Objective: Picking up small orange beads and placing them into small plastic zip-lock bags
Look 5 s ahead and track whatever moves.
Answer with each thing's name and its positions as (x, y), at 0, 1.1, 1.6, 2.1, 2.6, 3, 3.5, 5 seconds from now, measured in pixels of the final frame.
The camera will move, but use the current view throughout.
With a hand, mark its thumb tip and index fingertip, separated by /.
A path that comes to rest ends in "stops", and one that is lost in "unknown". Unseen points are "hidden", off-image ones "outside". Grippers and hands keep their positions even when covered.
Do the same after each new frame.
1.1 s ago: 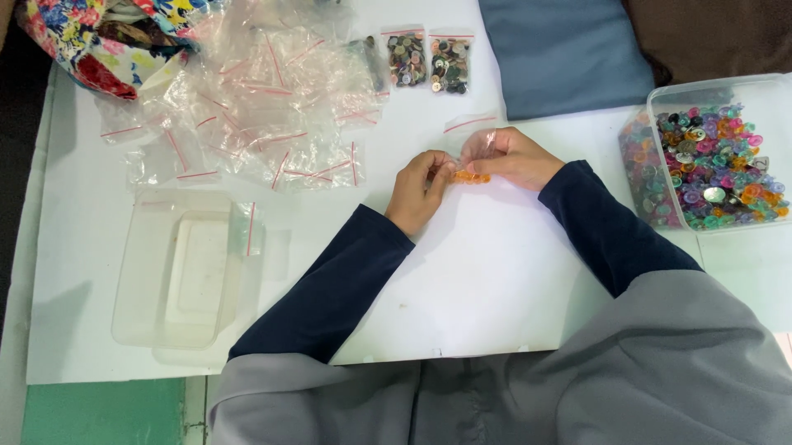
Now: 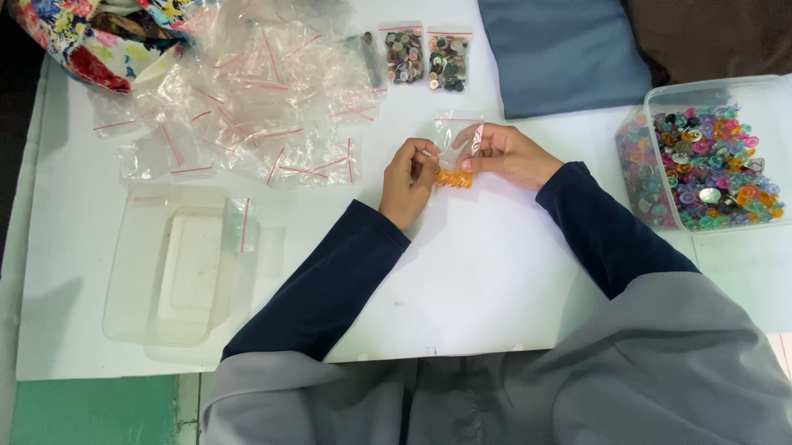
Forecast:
small zip-lock bag of orange beads: (457, 153) (455, 189) (456, 191) (393, 169) (173, 288) (160, 333) (193, 318) (215, 306)
left hand: (430, 159)/(435, 155) (436, 154)/(443, 165) (439, 157)/(444, 158) (390, 162)/(380, 173) (175, 297)/(154, 291) (156, 349)/(148, 352) (202, 333)/(186, 322) (214, 315)/(201, 301)
right hand: (460, 169)/(451, 147) (460, 146)/(467, 179) (458, 149)/(461, 176) (405, 160)/(399, 161) (181, 262)/(169, 265) (169, 310)/(160, 318) (198, 302)/(187, 306) (236, 238)/(194, 222)

